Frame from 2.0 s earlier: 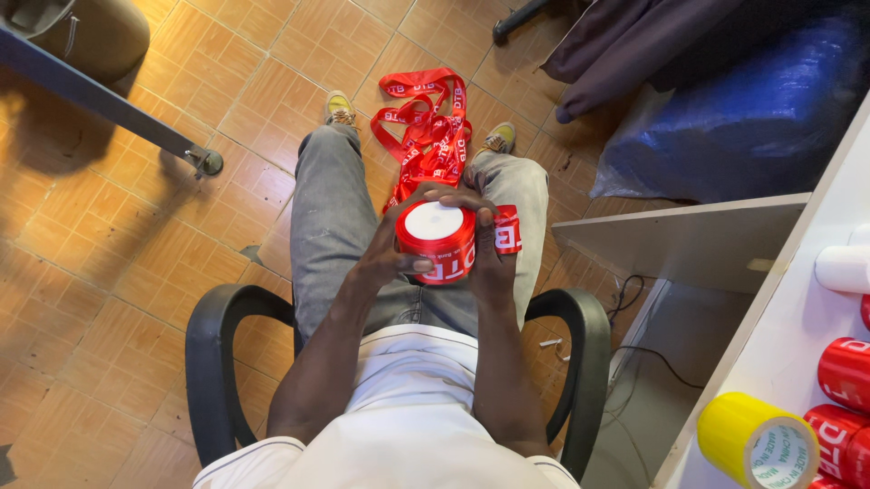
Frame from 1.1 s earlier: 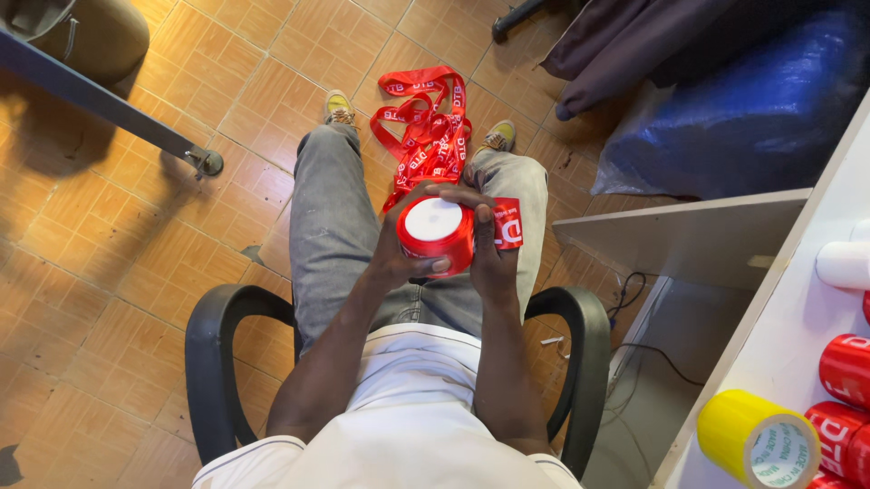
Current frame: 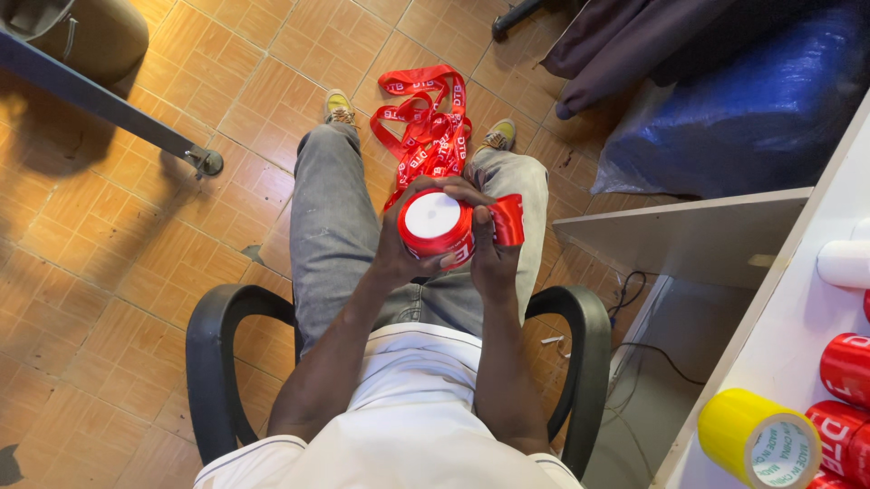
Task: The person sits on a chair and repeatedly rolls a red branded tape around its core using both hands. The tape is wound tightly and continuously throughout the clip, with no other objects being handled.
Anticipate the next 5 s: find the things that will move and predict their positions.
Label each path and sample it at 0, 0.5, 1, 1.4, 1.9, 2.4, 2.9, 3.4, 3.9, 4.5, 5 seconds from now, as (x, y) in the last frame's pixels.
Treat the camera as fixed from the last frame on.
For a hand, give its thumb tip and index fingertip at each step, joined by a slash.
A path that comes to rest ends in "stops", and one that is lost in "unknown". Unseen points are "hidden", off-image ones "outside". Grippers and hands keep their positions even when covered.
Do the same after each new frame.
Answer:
left hand: (458, 260)/(444, 186) (455, 267)/(447, 198) (459, 254)/(450, 191) (450, 277)/(456, 198) (442, 275)/(445, 201) (445, 267)/(449, 203) (457, 246)/(446, 193) (465, 245)/(454, 193) (454, 253)/(461, 194) (466, 255)/(461, 194) (465, 246)/(442, 191)
right hand: (478, 211)/(456, 186) (478, 211)/(453, 188) (469, 221)/(446, 192) (479, 212)/(455, 193) (479, 215)/(447, 200) (485, 209)/(451, 188) (475, 216)/(452, 187) (477, 212)/(458, 182) (499, 204)/(466, 185) (493, 206)/(460, 189) (463, 222)/(445, 193)

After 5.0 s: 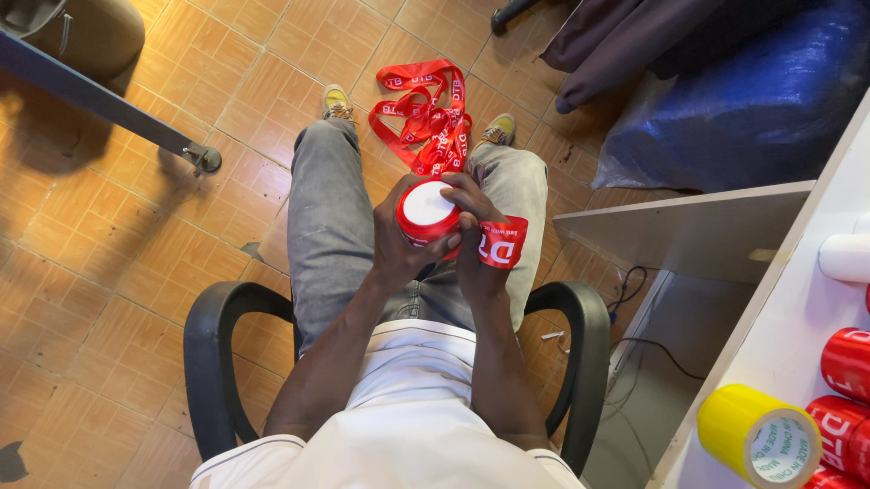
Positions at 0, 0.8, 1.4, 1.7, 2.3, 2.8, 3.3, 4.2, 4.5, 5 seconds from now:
left hand: (461, 243)/(437, 187) (438, 257)/(435, 189) (450, 255)/(440, 193) (450, 246)/(449, 181) (445, 235)/(449, 189) (440, 258)/(448, 195) (444, 247)/(442, 197) (458, 237)/(446, 184) (445, 252)/(447, 195) (459, 238)/(447, 186)
right hand: (459, 219)/(441, 190) (473, 209)/(443, 187) (473, 203)/(441, 183) (485, 205)/(455, 184) (484, 210)/(456, 185) (474, 202)/(446, 185) (478, 200)/(445, 183) (489, 199)/(461, 180) (478, 202)/(449, 185) (464, 210)/(447, 187)

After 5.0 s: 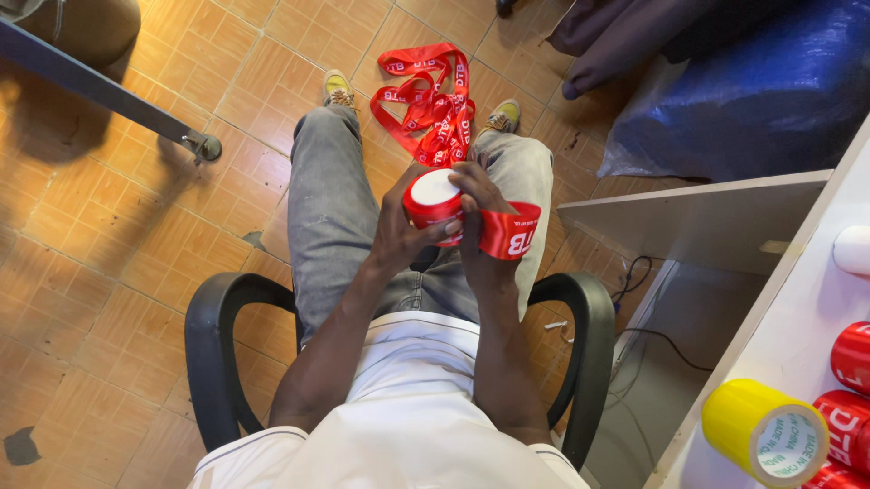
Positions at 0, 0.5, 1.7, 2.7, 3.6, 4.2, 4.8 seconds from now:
red branded ribbon roll with white core: (436, 204) (439, 219) (429, 215) (440, 202) (442, 219) (434, 222) (442, 227)
left hand: (462, 228)/(450, 175) (439, 256)/(446, 184) (446, 242)/(414, 147) (466, 230)/(451, 175) (453, 256)/(449, 190) (440, 254)/(443, 192) (432, 260)/(448, 200)
right hand: (467, 200)/(449, 176) (483, 189)/(453, 171) (467, 194)/(447, 173) (471, 195)/(454, 171) (481, 189)/(458, 171) (468, 193)/(444, 175) (472, 190)/(451, 173)

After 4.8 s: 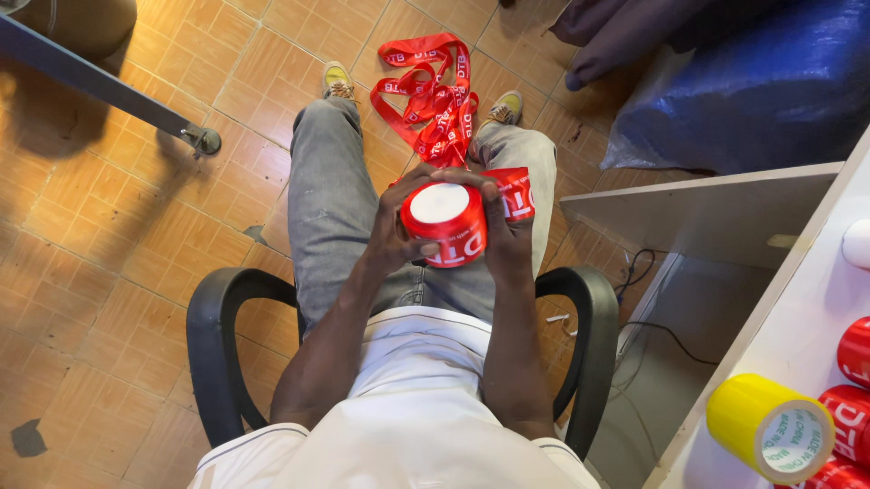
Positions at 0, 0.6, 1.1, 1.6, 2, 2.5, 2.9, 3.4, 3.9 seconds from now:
red branded ribbon roll with white core: (443, 221) (448, 230) (449, 221) (442, 204) (457, 204) (439, 203) (436, 214) (431, 205) (443, 202)
left hand: (433, 255)/(449, 194) (440, 270)/(459, 192) (449, 258)/(455, 184) (459, 234)/(451, 174) (455, 232)/(458, 170) (469, 236)/(444, 169) (453, 249)/(442, 172) (465, 237)/(439, 171) (464, 237)/(456, 176)
right hand: (473, 183)/(452, 166) (481, 188)/(453, 173) (487, 188)/(464, 170) (483, 193)/(457, 169) (508, 194)/(472, 167) (480, 213)/(452, 178) (482, 205)/(450, 178) (452, 205)/(446, 177) (485, 193)/(459, 166)

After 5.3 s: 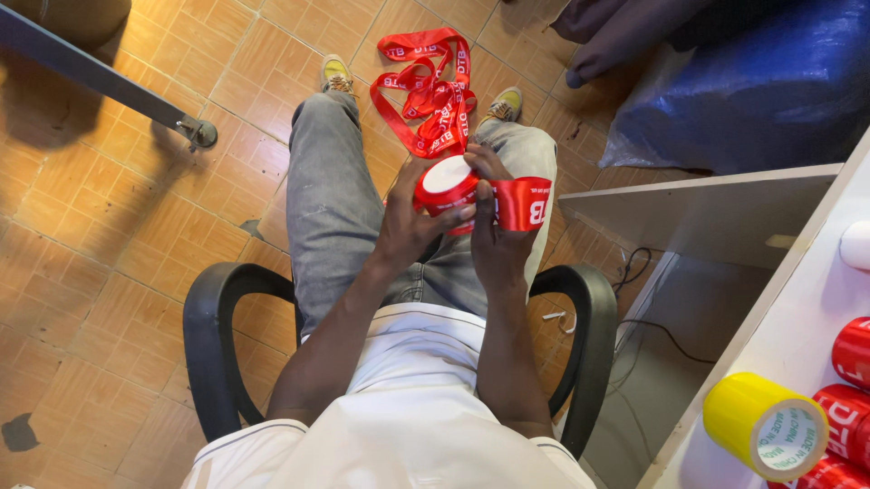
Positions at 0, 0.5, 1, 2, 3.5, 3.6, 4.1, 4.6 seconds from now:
red branded ribbon roll with white core: (447, 190) (454, 202) (440, 218) (435, 206) (456, 208) (452, 199) (451, 200) (439, 225)
left hand: (473, 212)/(450, 160) (465, 229)/(459, 171) (439, 259)/(449, 181) (447, 240)/(444, 172) (447, 243)/(462, 183) (459, 232)/(454, 177) (455, 227)/(452, 172) (428, 268)/(463, 199)
right hand: (482, 185)/(467, 154) (501, 183)/(474, 164) (478, 190)/(456, 170) (472, 182)/(455, 166) (498, 178)/(472, 157) (494, 193)/(472, 164) (495, 181)/(472, 156) (475, 194)/(444, 174)

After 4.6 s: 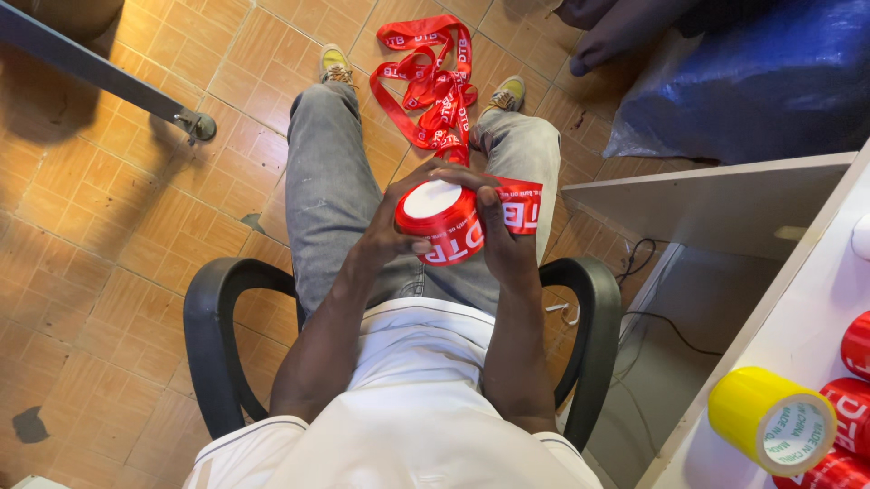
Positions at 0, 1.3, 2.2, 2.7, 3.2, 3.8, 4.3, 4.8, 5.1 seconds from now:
red branded ribbon roll with white core: (439, 219) (462, 200) (469, 224) (466, 213) (461, 213) (440, 210) (430, 208) (446, 197) (435, 213)
left hand: (428, 262)/(463, 191) (464, 267)/(437, 135) (471, 256)/(477, 221) (487, 239)/(483, 193) (471, 248)/(472, 212) (477, 257)/(447, 171) (469, 238)/(446, 174) (460, 234)/(444, 162) (454, 247)/(445, 180)
right hand: (476, 187)/(444, 166) (515, 192)/(478, 158) (533, 210)/(480, 179) (521, 193)/(476, 172) (516, 201)/(471, 176) (479, 239)/(455, 195) (471, 218)/(441, 181) (489, 190)/(462, 161) (462, 187)/(446, 166)

